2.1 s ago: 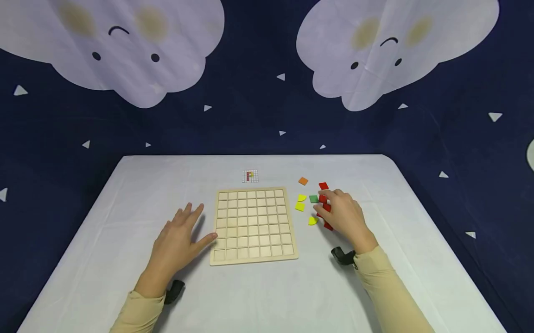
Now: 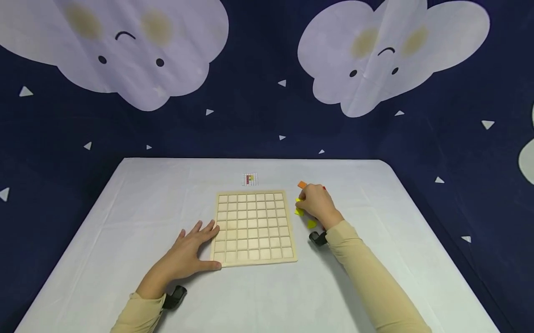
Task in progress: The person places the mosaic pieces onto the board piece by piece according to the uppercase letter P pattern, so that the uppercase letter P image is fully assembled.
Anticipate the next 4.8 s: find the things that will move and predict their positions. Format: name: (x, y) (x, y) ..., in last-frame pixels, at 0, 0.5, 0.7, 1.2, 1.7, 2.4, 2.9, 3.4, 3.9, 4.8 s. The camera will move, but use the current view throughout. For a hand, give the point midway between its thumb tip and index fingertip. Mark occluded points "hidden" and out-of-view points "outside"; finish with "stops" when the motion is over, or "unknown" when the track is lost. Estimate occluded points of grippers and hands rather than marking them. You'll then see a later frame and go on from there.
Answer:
yellow quarter-circle tile: (298, 200) (299, 201) (299, 200) (299, 199) (277, 199) (262, 202) stops
right hand: (299, 202) (300, 201) (299, 202) (299, 202) (276, 202) (261, 204) stops

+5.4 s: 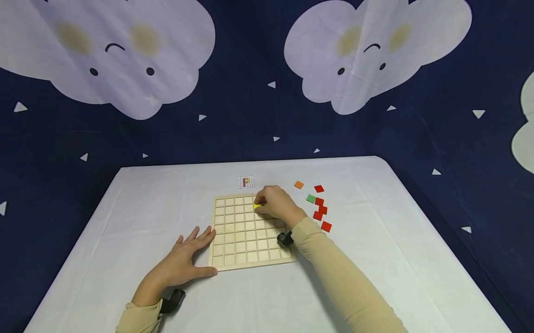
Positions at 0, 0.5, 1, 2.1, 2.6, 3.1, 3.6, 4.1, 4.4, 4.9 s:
orange square tile: (299, 185) (299, 185) (299, 185) (298, 185) (298, 185) (299, 185) (292, 185) (279, 188) (271, 191) (257, 199)
right hand: (256, 209) (261, 200) (293, 183) (302, 186) (302, 187) (302, 187) (295, 187) (282, 190) (274, 193) (260, 200)

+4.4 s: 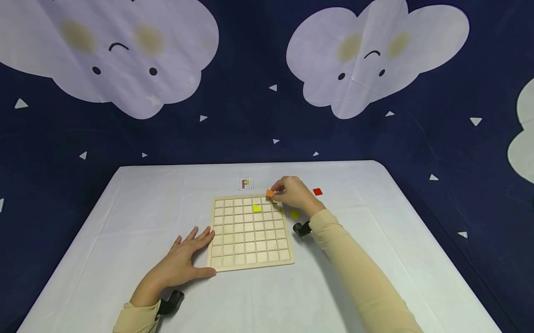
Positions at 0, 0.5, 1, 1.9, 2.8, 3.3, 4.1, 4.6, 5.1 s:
orange square tile: (270, 193) (256, 201) (250, 207) stops
right hand: (273, 195) (259, 202) (253, 208) (251, 210) (249, 211) (250, 211) (250, 209) (279, 191) (311, 187)

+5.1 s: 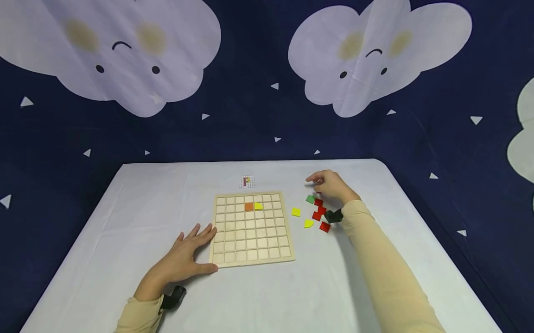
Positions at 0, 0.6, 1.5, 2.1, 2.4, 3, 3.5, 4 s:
red square tile: (318, 190) (318, 190) (318, 189) (317, 189) (318, 189) (312, 181) (291, 180) (270, 185)
right hand: (312, 185) (322, 189) (321, 190) (321, 190) (321, 190) (315, 183) (294, 182) (273, 188)

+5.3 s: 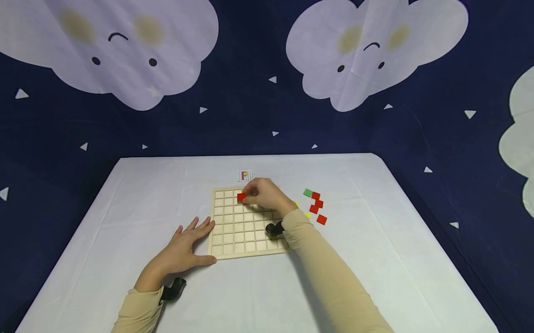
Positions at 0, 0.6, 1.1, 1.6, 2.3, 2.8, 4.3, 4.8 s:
right hand: (243, 198) (241, 201) (240, 202) (240, 202) (239, 202) (239, 202) (281, 182) (309, 186)

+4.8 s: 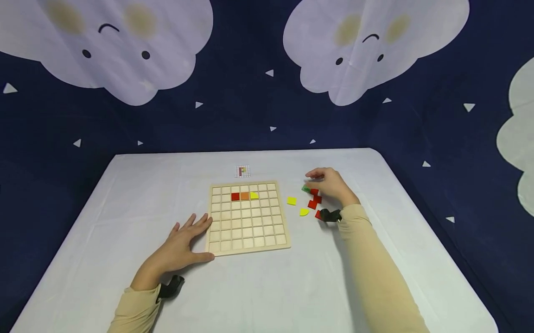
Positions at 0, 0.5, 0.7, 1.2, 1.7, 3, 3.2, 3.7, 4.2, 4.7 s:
red square tile: (314, 191) (314, 191) (313, 190) (314, 188) (314, 188) (314, 185) (311, 182) (295, 180) (282, 182) (267, 187)
right hand: (307, 181) (313, 187) (315, 188) (314, 188) (315, 188) (315, 186) (312, 184) (296, 182) (283, 184) (267, 189)

